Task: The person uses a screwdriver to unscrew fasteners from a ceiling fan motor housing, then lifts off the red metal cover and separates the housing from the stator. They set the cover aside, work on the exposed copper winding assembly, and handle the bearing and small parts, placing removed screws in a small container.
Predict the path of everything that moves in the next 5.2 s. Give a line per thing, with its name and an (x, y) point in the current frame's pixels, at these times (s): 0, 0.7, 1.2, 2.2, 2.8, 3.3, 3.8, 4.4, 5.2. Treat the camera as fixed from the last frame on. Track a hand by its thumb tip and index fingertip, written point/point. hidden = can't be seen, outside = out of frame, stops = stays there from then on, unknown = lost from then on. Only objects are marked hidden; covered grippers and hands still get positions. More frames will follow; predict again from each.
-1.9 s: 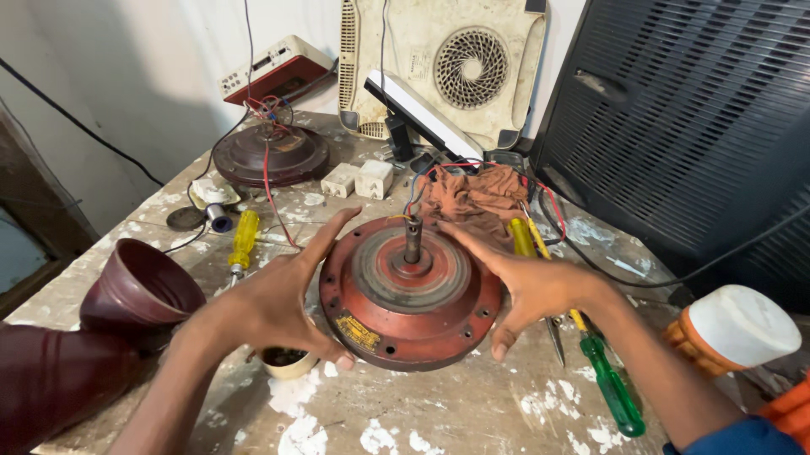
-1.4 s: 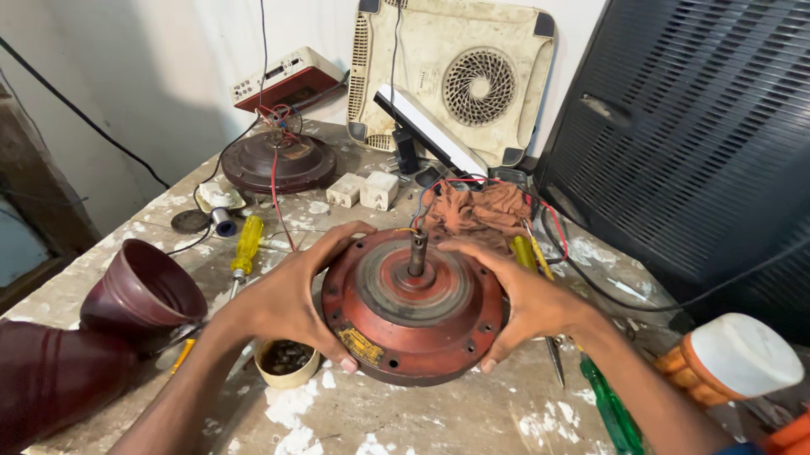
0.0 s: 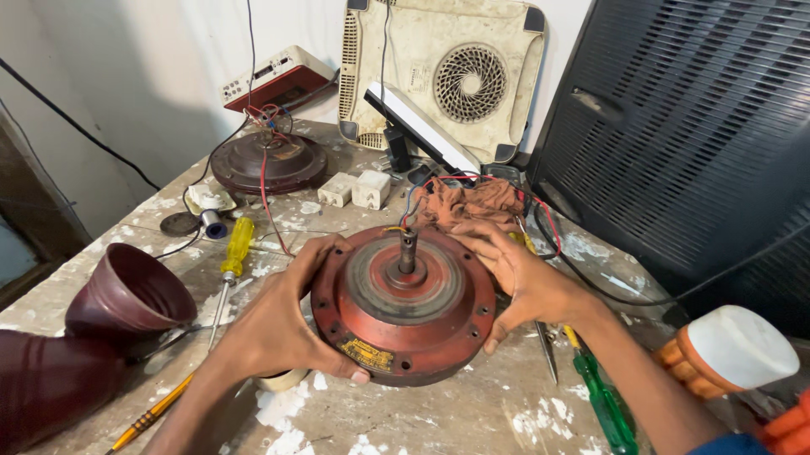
red metal fan motor cover: (404, 303) (405, 304) (406, 304) (405, 305) (406, 303) (403, 303) (401, 303) (403, 300) (406, 283)
copper-wound stator with shaft and lower housing: (408, 253) (408, 253) (409, 254) (408, 256) (400, 368) stops
left hand: (362, 377)/(350, 245) (372, 381)/(337, 245) (402, 385)/(347, 268) (287, 280)/(318, 275) (259, 291)/(300, 294) (291, 304)/(301, 285) (357, 306)/(352, 246) (392, 290)/(368, 223) (332, 190)/(353, 218)
right hand: (495, 352)/(457, 225) (481, 372)/(438, 231) (487, 332)/(440, 220) (492, 180)/(445, 216) (438, 294)/(458, 240) (458, 394)/(427, 255) (461, 391)/(425, 252) (469, 384)/(437, 250) (474, 366)/(447, 234)

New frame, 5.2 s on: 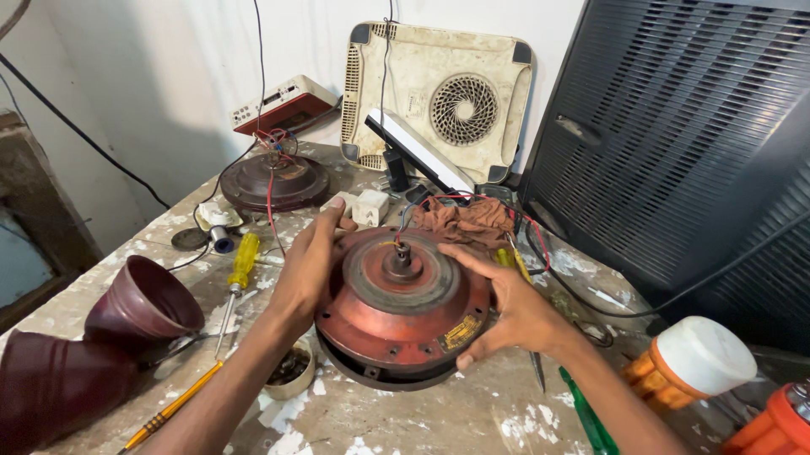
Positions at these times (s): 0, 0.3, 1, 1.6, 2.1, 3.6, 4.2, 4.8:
red metal fan motor cover: (402, 296) (404, 289) (406, 289) (406, 287) (405, 288) (405, 237) (436, 194) (488, 201)
left hand: (334, 207)/(353, 234) (354, 210)/(365, 231) (369, 244)/(363, 239) (364, 242)/(360, 229) (370, 239)/(358, 233) (362, 178)/(362, 186) (381, 94)/(369, 89) (331, 123)/(350, 97)
right hand: (465, 372)/(440, 249) (468, 362)/(449, 238) (471, 358)/(444, 235) (475, 358)/(443, 236) (482, 318)/(451, 222) (464, 204)/(457, 191) (508, 164)/(489, 147) (486, 264)/(509, 223)

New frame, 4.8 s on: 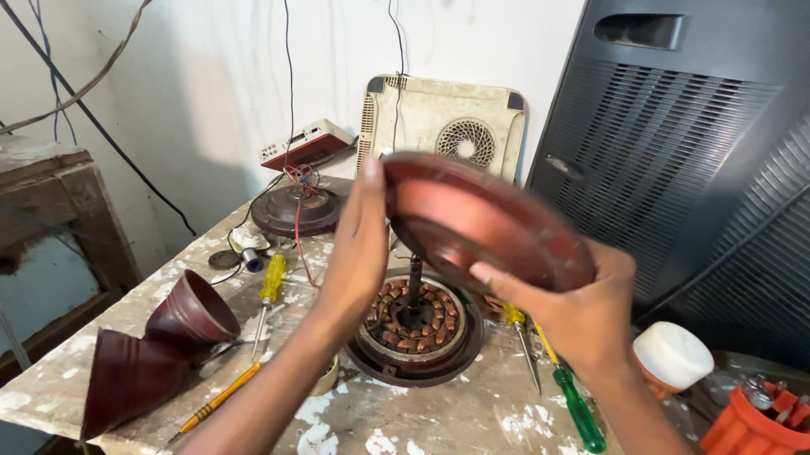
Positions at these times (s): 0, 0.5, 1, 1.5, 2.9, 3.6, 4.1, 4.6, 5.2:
red metal fan motor cover: (487, 225) (448, 305) (458, 311) (467, 308) (438, 302) (481, 342) (493, 381) (491, 389) (489, 397)
left hand: (370, 165)/(378, 143) (376, 267)/(405, 269) (365, 309)/(396, 287) (364, 326)/(386, 279) (357, 298)/(383, 275) (404, 328)/(424, 310) (437, 355)/(444, 340) (433, 359)/(445, 348) (424, 333)/(439, 315)
right hand: (487, 276)/(505, 243) (476, 343)/(499, 356) (478, 354)/(475, 349) (477, 354)/(474, 358) (703, 284)/(526, 237) (523, 290)/(517, 279) (519, 304)/(509, 308) (513, 308)/(503, 312) (517, 319)/(517, 319)

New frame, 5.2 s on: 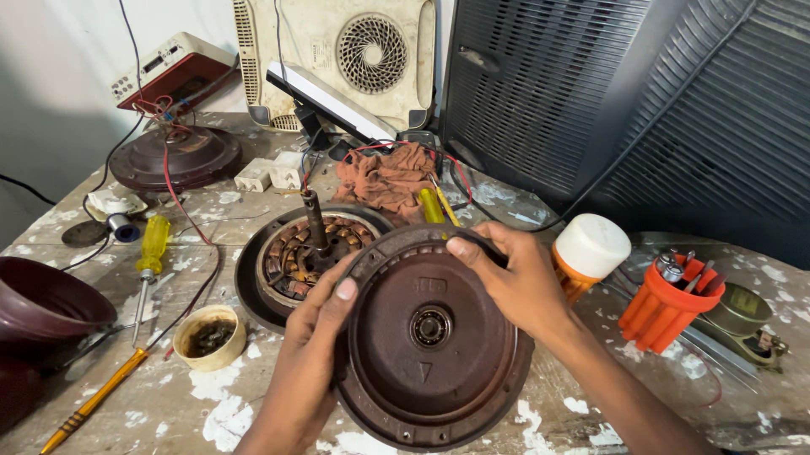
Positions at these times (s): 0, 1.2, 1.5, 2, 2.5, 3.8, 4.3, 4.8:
red metal fan motor cover: (432, 335) (452, 328) (451, 325) (450, 325) (445, 328) (430, 332) (421, 335) (426, 338)
copper-wound stator with shaft and lower housing: (316, 259) (327, 260) (328, 259) (328, 260) (308, 254) (272, 231) stops
left hand: (346, 282)/(365, 257) (322, 208)/(318, 195) (324, 206)/(321, 197) (318, 200)/(324, 201) (288, 185)/(301, 185) (243, 169)/(247, 161) stops
right hand: (453, 245)/(455, 244) (479, 243)/(479, 244) (474, 245)/(475, 246) (475, 248)/(472, 250) (462, 248)/(462, 252) (429, 250)/(434, 254) (408, 256)/(413, 256) (411, 260)/(419, 255)

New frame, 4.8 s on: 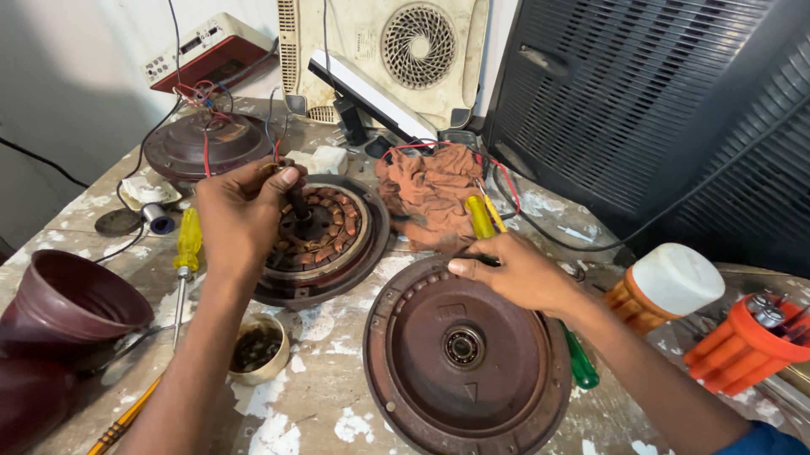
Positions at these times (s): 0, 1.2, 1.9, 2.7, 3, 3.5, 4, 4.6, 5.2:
red metal fan motor cover: (466, 354) (438, 373) (455, 358) stops
yellow-handled screwdriver: (481, 224) (481, 224) (480, 228) (534, 211) (515, 237) (507, 252) (501, 260) (515, 264) (511, 264)
left hand: (294, 169)/(292, 163) (401, 305)/(387, 276) (456, 286)/(440, 250) (467, 287)/(455, 254) (456, 294)/(443, 253) (455, 294)/(443, 264) (461, 297)/(437, 266) (464, 299)/(441, 273) (463, 300)/(437, 275)
right hand: (455, 271)/(460, 265) (487, 272)/(479, 257) (492, 241)/(493, 244) (490, 254)/(485, 227) (488, 278)/(479, 260) (487, 291)/(476, 278) (485, 298)/(472, 282) (497, 298)/(482, 286) (494, 300)/(479, 283)

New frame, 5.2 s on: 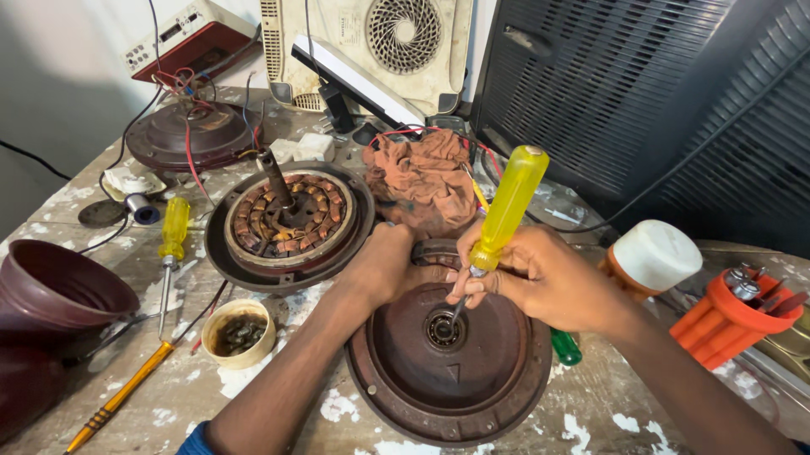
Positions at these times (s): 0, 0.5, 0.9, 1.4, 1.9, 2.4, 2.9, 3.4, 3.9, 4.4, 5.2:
yellow-handled screwdriver: (490, 243) (458, 272) (508, 199) (518, 223) (506, 241) (493, 266) (465, 260) (500, 240) (491, 248) (488, 242) (480, 254)
left hand: (448, 282)/(424, 258) (440, 279)/(419, 251) (451, 299)/(444, 239) (403, 382)/(411, 242) (405, 281)/(419, 244) stops
right hand: (475, 279)/(460, 263) (448, 302)/(438, 291) (492, 234)/(491, 206) (491, 262)/(486, 248) (485, 274)/(475, 256) (479, 287)/(465, 276) (458, 289)/(447, 272) (477, 277)/(473, 258) (472, 281)/(463, 265) (467, 277)/(463, 263) (471, 288)/(457, 264)

